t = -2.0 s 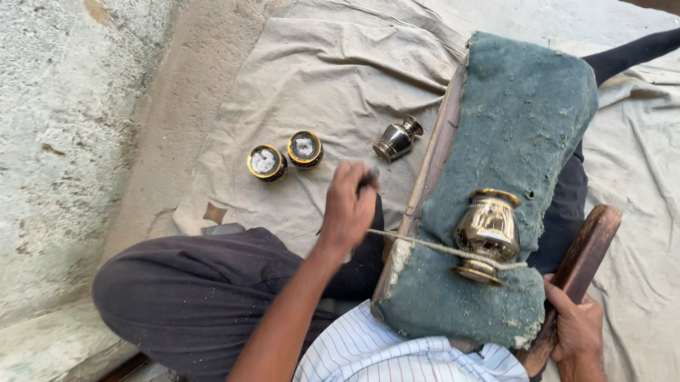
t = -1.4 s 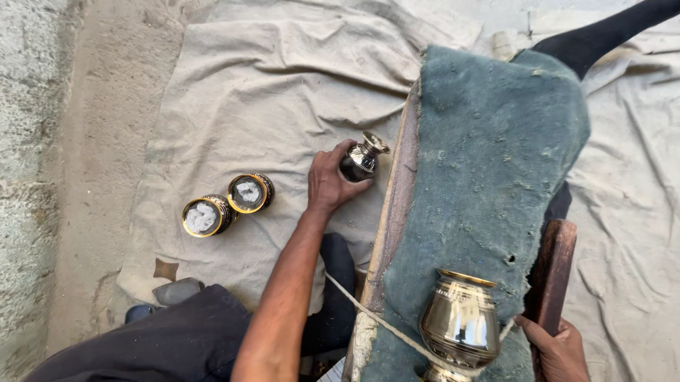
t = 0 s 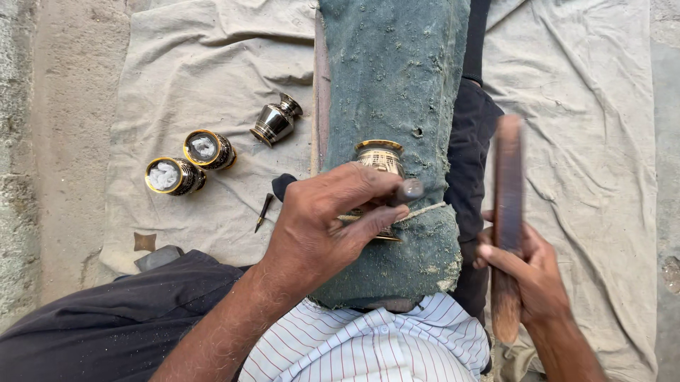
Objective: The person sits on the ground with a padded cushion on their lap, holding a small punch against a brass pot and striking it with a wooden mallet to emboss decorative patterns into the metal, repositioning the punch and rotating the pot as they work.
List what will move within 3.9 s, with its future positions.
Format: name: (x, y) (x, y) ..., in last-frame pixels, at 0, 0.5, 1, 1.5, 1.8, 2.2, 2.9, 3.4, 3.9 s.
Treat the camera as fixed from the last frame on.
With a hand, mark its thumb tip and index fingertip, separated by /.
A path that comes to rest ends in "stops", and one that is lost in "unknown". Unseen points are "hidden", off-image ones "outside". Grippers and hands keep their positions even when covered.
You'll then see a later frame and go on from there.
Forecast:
dark wooden mallet stick: (507, 228) (595, 207) (574, 202) (597, 181) (555, 199) (541, 207) (629, 145) (531, 206) (571, 190)
thick metal punch: (402, 192) (426, 189) (421, 188) (424, 188) (425, 192) (425, 203) (394, 182) (392, 193) (390, 187)
left hand: (400, 214)/(402, 181) (412, 210)/(425, 172) (413, 209)/(424, 173) (411, 210)/(427, 171) (409, 213)/(429, 174) (402, 211)/(425, 180) (395, 202)/(395, 159) (397, 203)/(402, 164) (393, 206)/(397, 172)
right hand: (481, 249)/(486, 220) (551, 273)/(564, 258) (578, 245)/(599, 201) (585, 251)/(595, 206) (576, 250)/(591, 205) (572, 238)/(591, 210) (596, 247)/(612, 207) (606, 251)/(612, 198) (595, 251)/(618, 218)

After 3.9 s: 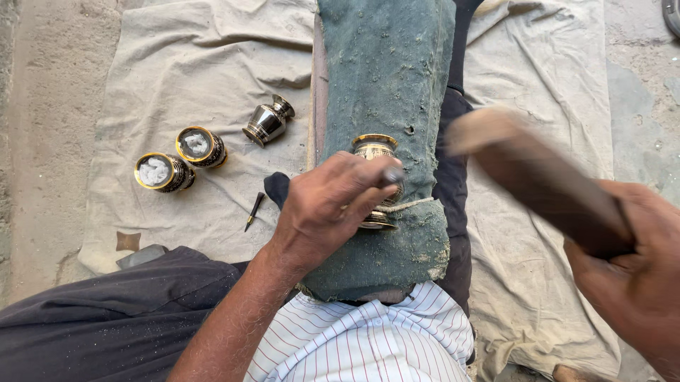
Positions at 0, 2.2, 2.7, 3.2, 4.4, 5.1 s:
dark wooden mallet stick: (545, 183) (517, 114) (510, 151) (494, 137) (621, 142) (513, 187)
thick metal punch: (389, 175) (355, 166) (360, 172) (353, 176) (387, 165) (388, 177)
left hand: (390, 194)/(396, 160) (369, 186)/(356, 151) (371, 187)/(360, 149) (366, 190)/(356, 159) (391, 188)/(386, 146) (391, 193)/(393, 156)
right hand: (567, 236)/(585, 206) (633, 168)/(572, 150) (594, 166)/(578, 120) (572, 189)/(571, 159) (540, 249)/(562, 217) (549, 239)/(556, 200)

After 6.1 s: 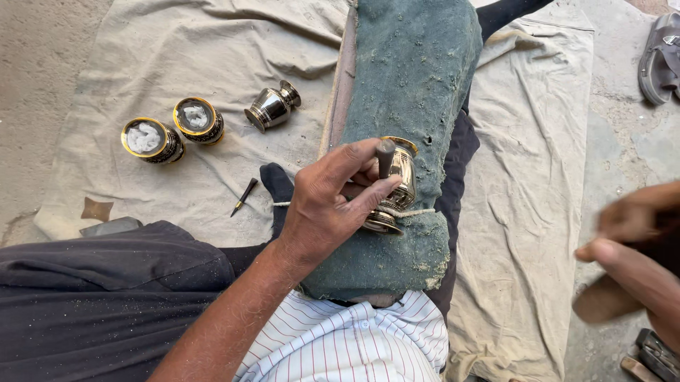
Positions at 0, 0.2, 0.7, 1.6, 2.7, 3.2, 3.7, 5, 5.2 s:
dark wooden mallet stick: (632, 278) (543, 174) (538, 178) (584, 102) (595, 82) (494, 69) hidden (433, 263) (430, 266)
thick metal punch: (385, 160) (400, 172) (399, 173) (388, 159) (361, 153) (362, 157) (365, 162) (333, 197) (377, 203)
left hand: (396, 186)/(391, 148) (402, 191)/(402, 150) (402, 193)/(404, 149) (393, 186)/(388, 140) (377, 180)/(366, 139) (378, 182)/(366, 142) (380, 184)/(370, 149) (333, 221)/(345, 197) (359, 209)/(370, 186)
right hand: (590, 244)/(603, 231) (594, 214)/(608, 187) (603, 213)/(610, 179) (623, 192)/(617, 164) (603, 178)/(603, 135) (581, 139)/(568, 102) unknown

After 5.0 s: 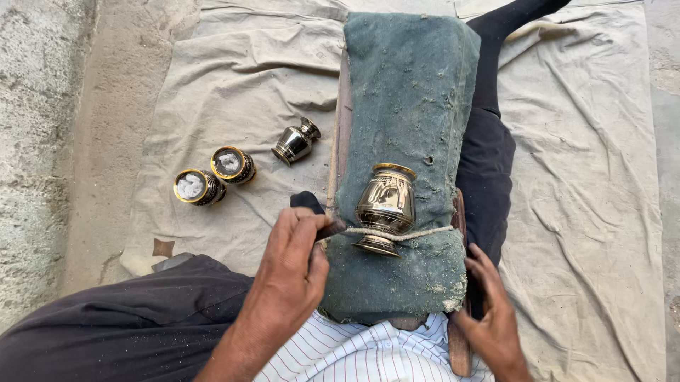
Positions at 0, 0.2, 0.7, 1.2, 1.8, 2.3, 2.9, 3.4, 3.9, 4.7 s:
dark wooden mallet stick: (461, 281) (461, 284) (560, 271) (524, 249) (623, 235) (525, 264) (551, 228) (666, 194) (555, 240) (640, 116)
thick metal punch: (330, 228) (366, 232) (410, 203) (417, 207) (424, 215) (424, 225) (405, 206) (406, 208) (410, 214) (377, 193)
left hand: (332, 250)/(341, 227) (351, 238)/(358, 216) (407, 226)/(412, 193) (414, 228)/(425, 190) (410, 229)/(427, 198) (408, 228)/(430, 202) (402, 222)/(403, 187) (403, 224)/(406, 189) (403, 225)/(413, 195) (386, 214)/(376, 174)
right hand: (458, 306)/(472, 251) (446, 321)/(466, 261) (503, 325)/(525, 268) (534, 294)/(556, 253) (555, 301)/(577, 271) (547, 300)/(567, 287) (595, 264)/(593, 232) (611, 263)/(612, 224) (620, 274)/(614, 227) (621, 229)/(603, 185)

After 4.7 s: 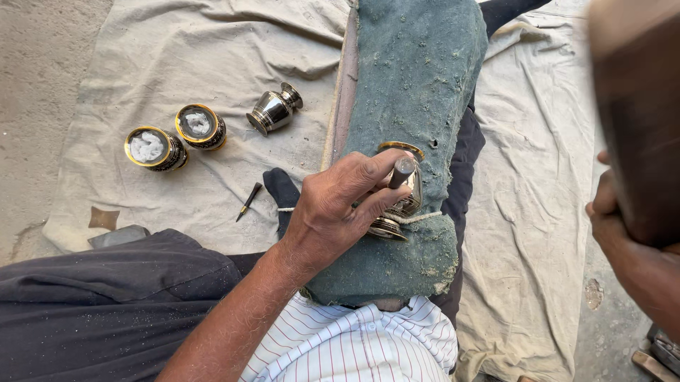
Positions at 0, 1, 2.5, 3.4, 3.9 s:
dark wooden mallet stick: (641, 122) (533, 196) (651, 109) (531, 275) (514, 277)
thick metal punch: (399, 173) (408, 190) (384, 179) (467, 207) (472, 221)
left hand: (404, 196)/(404, 152) (403, 203)/(408, 164) (393, 198)/(390, 162) (444, 223)/(459, 198) (443, 221)/(468, 212)
right hand: (606, 223)/(596, 183) (595, 218)/(596, 174) (620, 217)/(607, 174) (476, 305)/(494, 278) (461, 318)/(489, 296)

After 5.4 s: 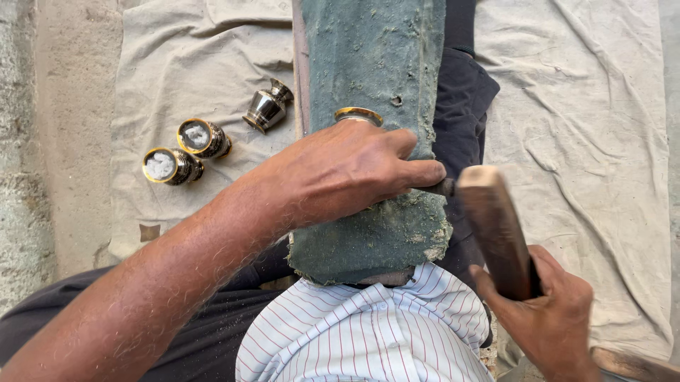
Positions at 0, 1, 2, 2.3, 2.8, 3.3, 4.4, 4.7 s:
dark wooden mallet stick: (497, 233) (522, 220) (583, 231) (534, 202) (651, 210) (521, 213) (476, 233) (478, 236)
thick metal punch: (437, 187) (428, 174) (418, 163) (401, 149) (410, 161) (411, 170) (356, 229) (283, 173)
large engraved brass pot: (358, 117) (358, 117) (358, 117) (358, 117) (358, 117) (358, 117) (356, 155) (346, 153)
left hand: (405, 177)/(436, 168) (398, 178)/(425, 154) (392, 179)/(418, 152) (391, 175)/(402, 139) (390, 181)/(407, 143) (392, 184)/(411, 148) (345, 215)/(338, 199) (290, 194)/(292, 169)
right hand: (485, 279)/(508, 264) (516, 270)/(545, 260) (504, 272)/(527, 256) (515, 268)/(551, 242) (539, 257)/(564, 241) (529, 264)/(569, 250) (456, 247)/(457, 237) (458, 247)/(460, 237)

